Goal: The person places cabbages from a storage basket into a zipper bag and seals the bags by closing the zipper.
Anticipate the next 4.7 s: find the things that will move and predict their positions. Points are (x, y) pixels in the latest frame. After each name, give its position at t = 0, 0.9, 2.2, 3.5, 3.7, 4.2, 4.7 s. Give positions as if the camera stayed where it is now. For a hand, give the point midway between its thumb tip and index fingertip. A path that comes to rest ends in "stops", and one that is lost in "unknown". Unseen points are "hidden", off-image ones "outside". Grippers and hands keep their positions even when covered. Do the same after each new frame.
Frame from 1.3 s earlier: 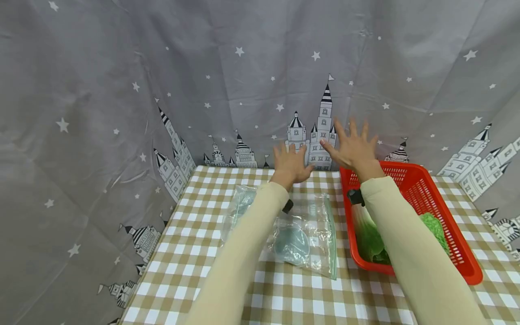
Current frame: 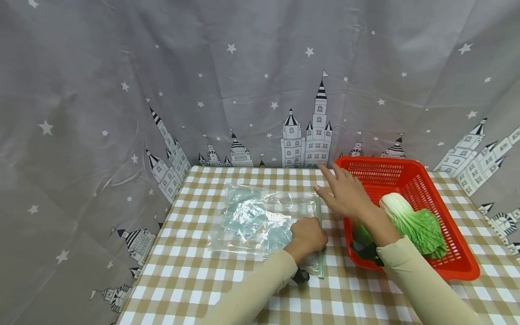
clear zipper bag with green seal: (266, 226) (249, 221) stops
slimmer napa cabbage: (362, 235) (362, 235) (365, 232) (370, 223) (369, 218) (332, 232) (307, 233)
left hand: (309, 232) (270, 218) (273, 210) (271, 209) (271, 209) (273, 208) (275, 210)
right hand: (307, 177) (276, 231) (341, 201) (356, 207) (354, 201) (310, 217) (284, 214)

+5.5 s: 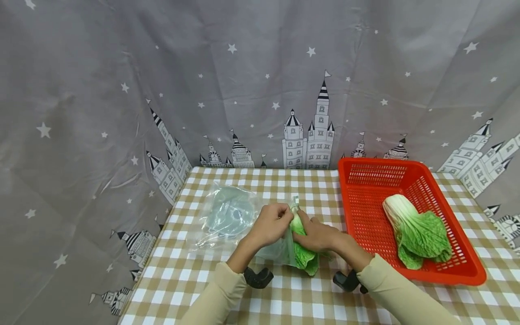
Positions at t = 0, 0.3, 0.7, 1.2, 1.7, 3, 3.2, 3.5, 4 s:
clear zipper bag with green seal: (244, 224) (243, 225) (238, 222) (235, 222) (262, 224) (297, 200) (295, 196) stops
slimmer napa cabbage: (302, 241) (301, 239) (297, 239) (296, 238) (303, 227) (297, 195) (294, 187) (299, 193) (296, 193)
left hand: (279, 218) (276, 214) (273, 208) (271, 208) (256, 196) (252, 166) (242, 161) (250, 164) (251, 160)
right hand: (284, 219) (295, 212) (293, 228) (289, 227) (306, 213) (320, 162) (327, 158) (324, 158) (322, 165)

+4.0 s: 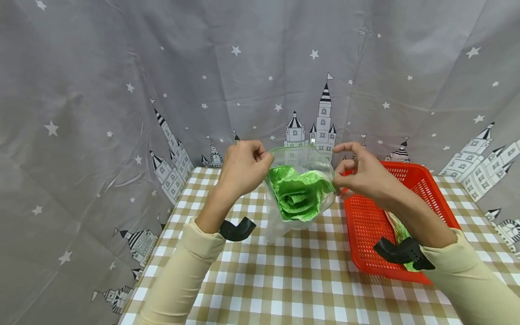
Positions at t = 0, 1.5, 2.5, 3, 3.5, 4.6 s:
clear zipper bag with green seal: (297, 194) (284, 193) (295, 200) (315, 203) (323, 207) (311, 212)
slimmer napa cabbage: (298, 194) (287, 187) (282, 213) (296, 213) (300, 217) (297, 220)
leafier napa cabbage: (402, 235) (402, 235) (402, 235) (415, 237) (410, 234) (379, 215)
left hand: (254, 161) (243, 158) (269, 153) (311, 156) (324, 166) (328, 172)
right hand: (325, 167) (316, 182) (343, 183) (390, 217) (398, 218) (347, 201)

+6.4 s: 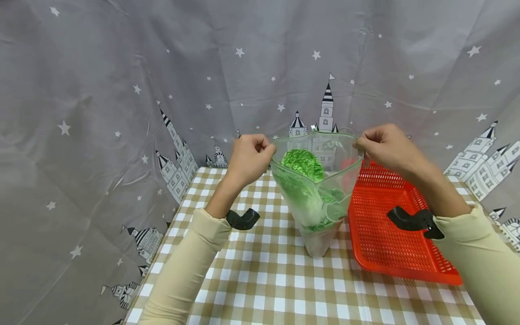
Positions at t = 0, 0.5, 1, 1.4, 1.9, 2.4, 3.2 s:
clear zipper bag with green seal: (315, 191) (323, 197) (315, 197) (318, 190) (314, 200) (310, 202) (306, 202)
slimmer napa cabbage: (325, 217) (333, 219) (326, 219) (306, 207) (308, 225) stops
leafier napa cabbage: (304, 186) (312, 195) (301, 199) (319, 195) (328, 198) (323, 190) (320, 193)
left hand: (260, 152) (277, 161) unknown
right hand: (348, 147) (309, 220) (318, 228) (361, 193) (368, 166) (280, 151) (299, 160)

